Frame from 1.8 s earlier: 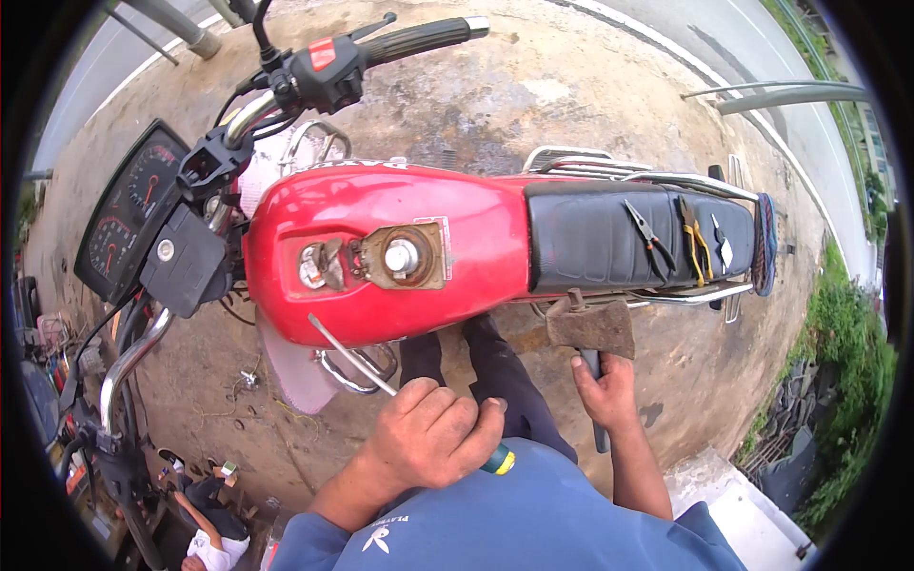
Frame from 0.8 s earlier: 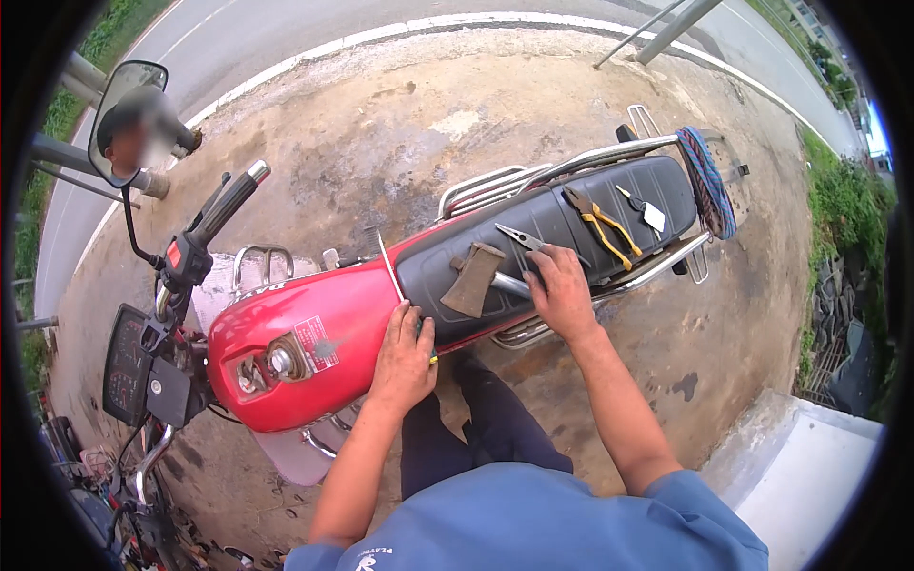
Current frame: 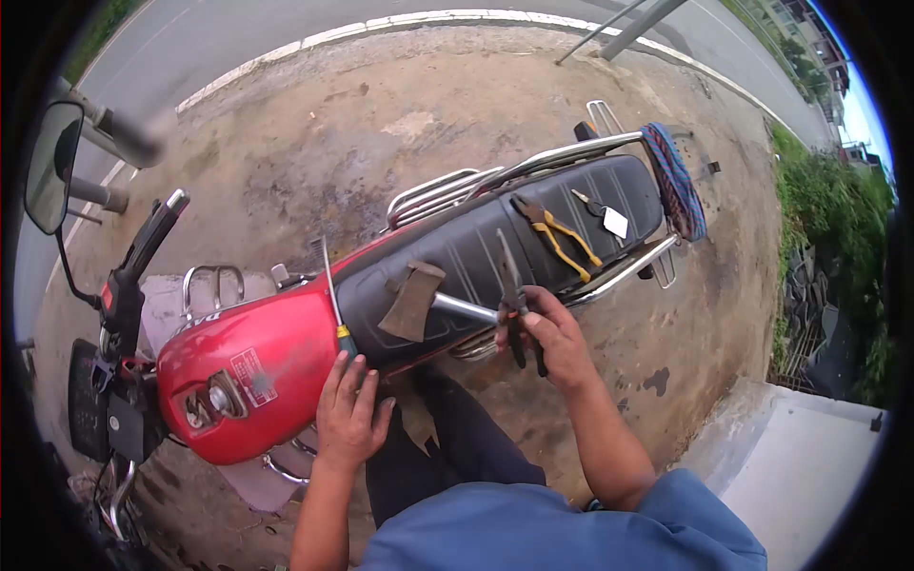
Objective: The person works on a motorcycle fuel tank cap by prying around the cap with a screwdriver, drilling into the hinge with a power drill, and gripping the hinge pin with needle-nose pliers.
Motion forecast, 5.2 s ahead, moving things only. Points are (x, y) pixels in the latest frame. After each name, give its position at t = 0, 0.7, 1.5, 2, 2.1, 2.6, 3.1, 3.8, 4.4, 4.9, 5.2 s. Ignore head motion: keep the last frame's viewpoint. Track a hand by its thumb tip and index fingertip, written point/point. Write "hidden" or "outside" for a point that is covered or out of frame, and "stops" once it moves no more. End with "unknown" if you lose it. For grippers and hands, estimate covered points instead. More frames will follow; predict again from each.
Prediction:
black-handled needle-nose pliers: (514, 298) (433, 448) (249, 443) (232, 446) (230, 445) (229, 448) (253, 442) (230, 441) (241, 443) (232, 441) (241, 441)
left hand: (384, 402)/(375, 375) (355, 416)/(340, 396) (247, 453)/(229, 430) (228, 446)/(221, 424) (223, 443)/(219, 423) (224, 444)/(225, 424) (251, 451)/(240, 428) (220, 446)/(220, 430) (237, 449)/(241, 446) (223, 442)/(224, 435) (238, 445)/(242, 442)
right hand: (519, 322)/(506, 304) (453, 481)/(423, 458) (273, 479)/(261, 470) (237, 473)/(224, 473) (235, 471)/(222, 470) (227, 468)/(215, 472) (265, 468)/(263, 484) (225, 462)/(213, 455) (247, 464)/(243, 476) (228, 454)/(216, 454) (246, 461)/(244, 478)

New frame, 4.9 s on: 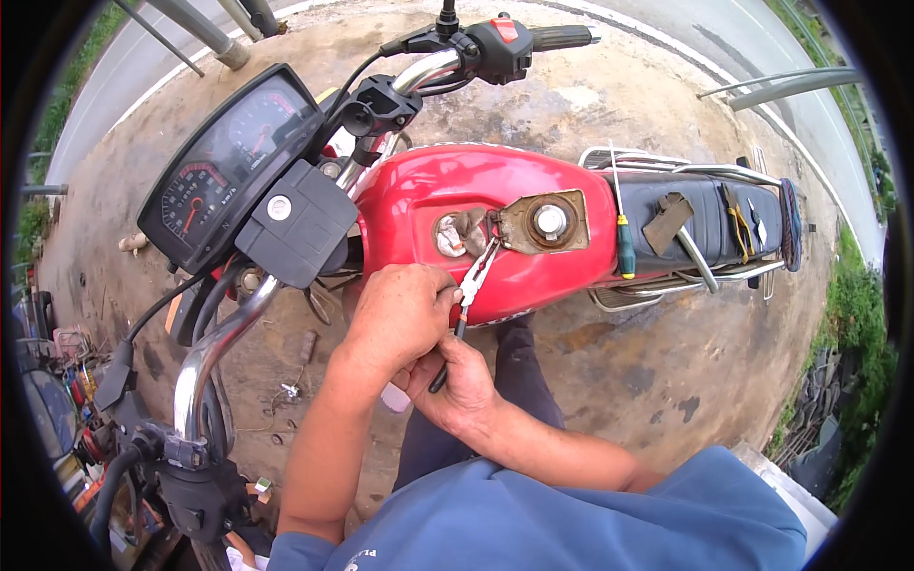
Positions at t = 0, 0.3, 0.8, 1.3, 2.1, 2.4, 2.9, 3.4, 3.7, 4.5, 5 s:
black-handled needle-nose pliers: (467, 295) (485, 298) (474, 297) (483, 299) (488, 300) (510, 303) (498, 299) (487, 309) (478, 304) (463, 300) (487, 303)
left hand: (454, 295)/(446, 289) (474, 303)/(468, 304) (462, 299)/(451, 297) (472, 300)/(460, 306) (476, 301)/(467, 310) (500, 307)/(498, 317) (490, 303)/(482, 314) (490, 320)/(487, 318) (478, 314)/(468, 312) (444, 360)/(443, 303) (487, 371)/(469, 320)
right hand: (442, 315)/(413, 315) (476, 326)/(459, 350) (460, 319)/(428, 325) (471, 323)/(450, 345) (479, 327)/(458, 351) (516, 329)/(498, 357) (498, 327)/(481, 354) (483, 346)/(455, 357) (464, 341)/(432, 343) (443, 313)/(414, 309) (479, 323)/(454, 338)

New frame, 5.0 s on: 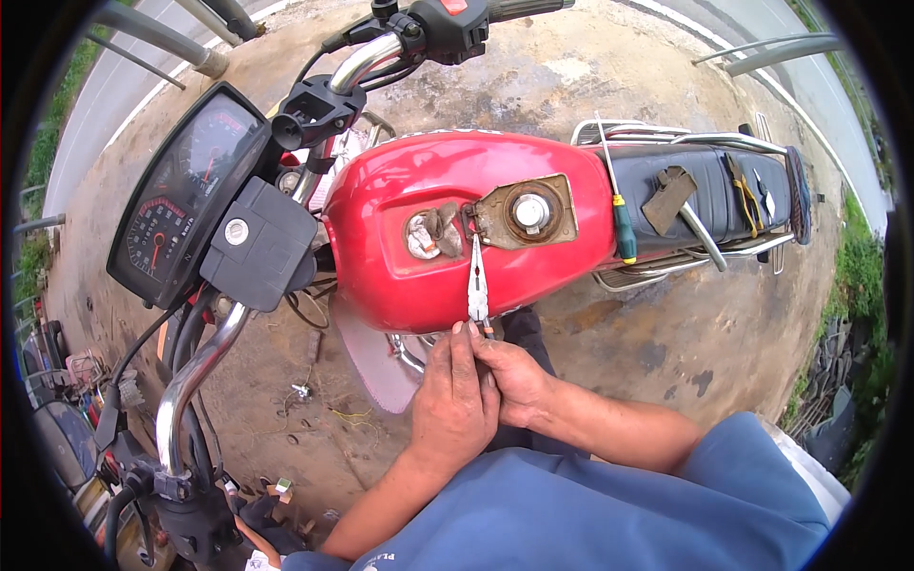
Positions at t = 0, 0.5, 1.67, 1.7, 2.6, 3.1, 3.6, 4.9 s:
black-handled needle-nose pliers: (478, 305) (455, 309) (488, 310) (494, 310) (453, 303) (481, 308) (516, 300) (716, 185)
left hand: (481, 378)/(457, 326) (428, 362)/(424, 336) (500, 401)/(471, 346) (510, 401)/(478, 345) (417, 356)/(412, 325) (478, 381)/(457, 342) (540, 395)/(498, 335) (481, 477)/(479, 476)
right hand: (471, 326)/(445, 343) (443, 338)/(421, 338) (477, 333)/(457, 354) (483, 331)/(466, 356) (435, 325)/(403, 330) (468, 335)/(447, 349) (506, 330)/(498, 356) (703, 189)/(709, 168)

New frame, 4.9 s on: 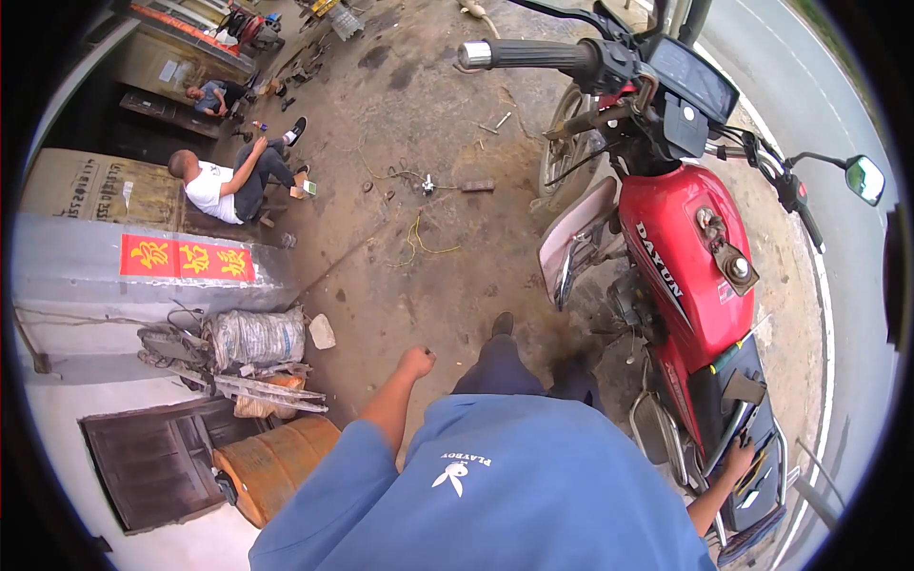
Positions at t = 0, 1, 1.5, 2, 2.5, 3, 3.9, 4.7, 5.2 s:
blue cordless power drill: hidden (282, 101) (282, 101) (282, 101) (282, 101) (282, 101) (282, 101) (286, 89) (248, 65)
left hand: (435, 356)/(429, 356) (416, 398)/(419, 403) (384, 347)/(389, 351) (366, 257)/(369, 264) (330, 178)/(331, 186) (334, 130)/(337, 133) (286, 94)/(286, 92) (299, 48)/(304, 45) (337, 33)/(344, 32)
right hand: (737, 433)/(751, 432) (549, 351)/(557, 333) (564, 376)/(572, 374) (516, 229)/(522, 230) (469, 97)/(472, 101) (374, 23)/(373, 24) (288, 91)/(290, 87) (286, 83)/(284, 84) (245, 56)/(252, 62)

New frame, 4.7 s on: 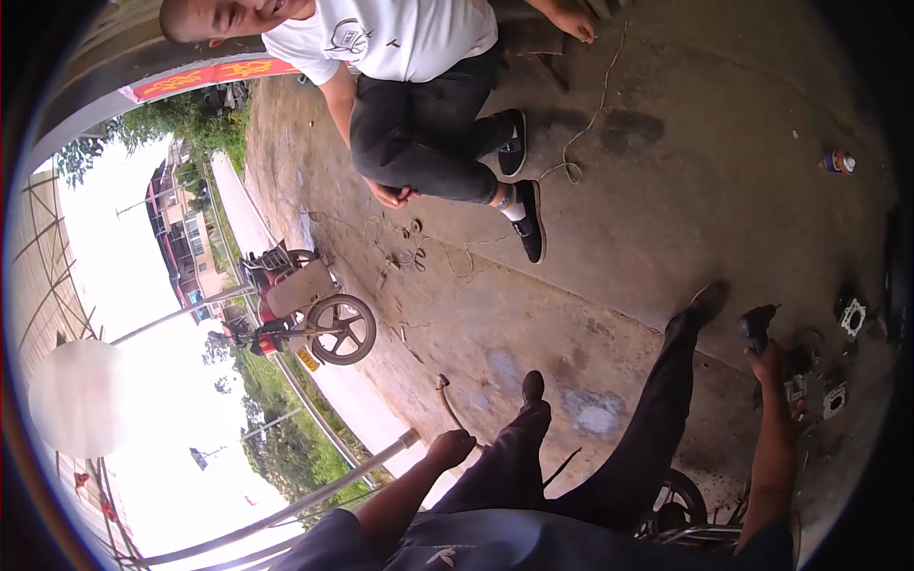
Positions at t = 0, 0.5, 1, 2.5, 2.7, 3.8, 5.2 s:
blue cordless power drill: (756, 327) (377, 432) (277, 341) (223, 265) (221, 271) (238, 305) (238, 314)
left hand: (474, 443)/(467, 445) (429, 435)/(436, 435) (433, 433)/(439, 433) (225, 273)/(223, 277) (221, 277)/(222, 281) (240, 312)/(245, 311) (240, 316)/(246, 315)
right hand: (755, 350)/(768, 344) (373, 468)/(386, 438) (273, 354)/(280, 338) (228, 263)/(230, 262) (225, 269)/(227, 270) (241, 297)/(244, 300) (239, 310)/(242, 312)

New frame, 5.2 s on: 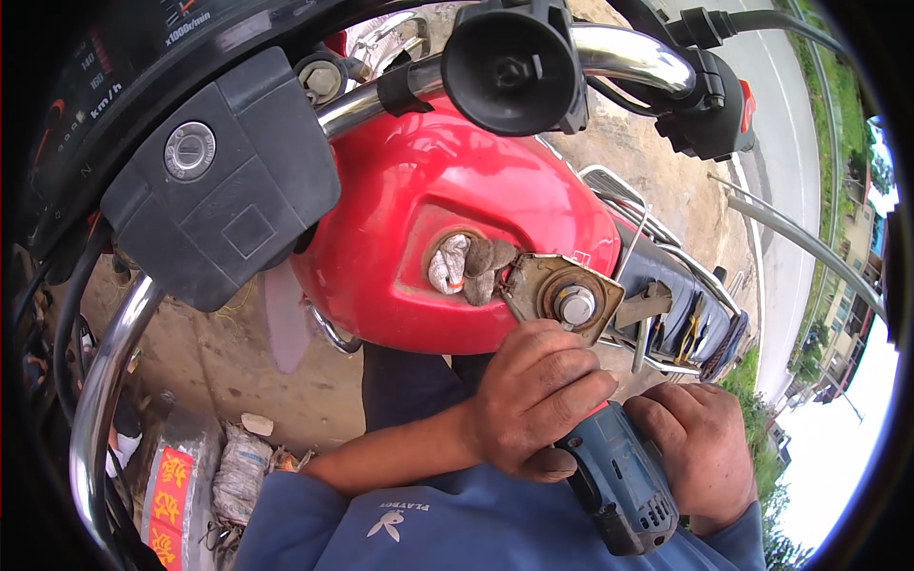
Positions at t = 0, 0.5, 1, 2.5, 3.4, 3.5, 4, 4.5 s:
left hand: (583, 474)/(601, 382) (625, 442)/(618, 369) (590, 479)/(608, 371) (601, 475)/(609, 370) (583, 480)/(606, 360) (577, 474)/(604, 356) (566, 464)/(600, 355) (562, 467)/(599, 361)
right hand: (629, 448)/(633, 409) (609, 464)/(611, 428) (630, 456)/(637, 414) (623, 449)/(627, 410) (636, 451)/(647, 420) (640, 452)/(651, 422) (634, 446)/(640, 411) (631, 458)/(636, 418)

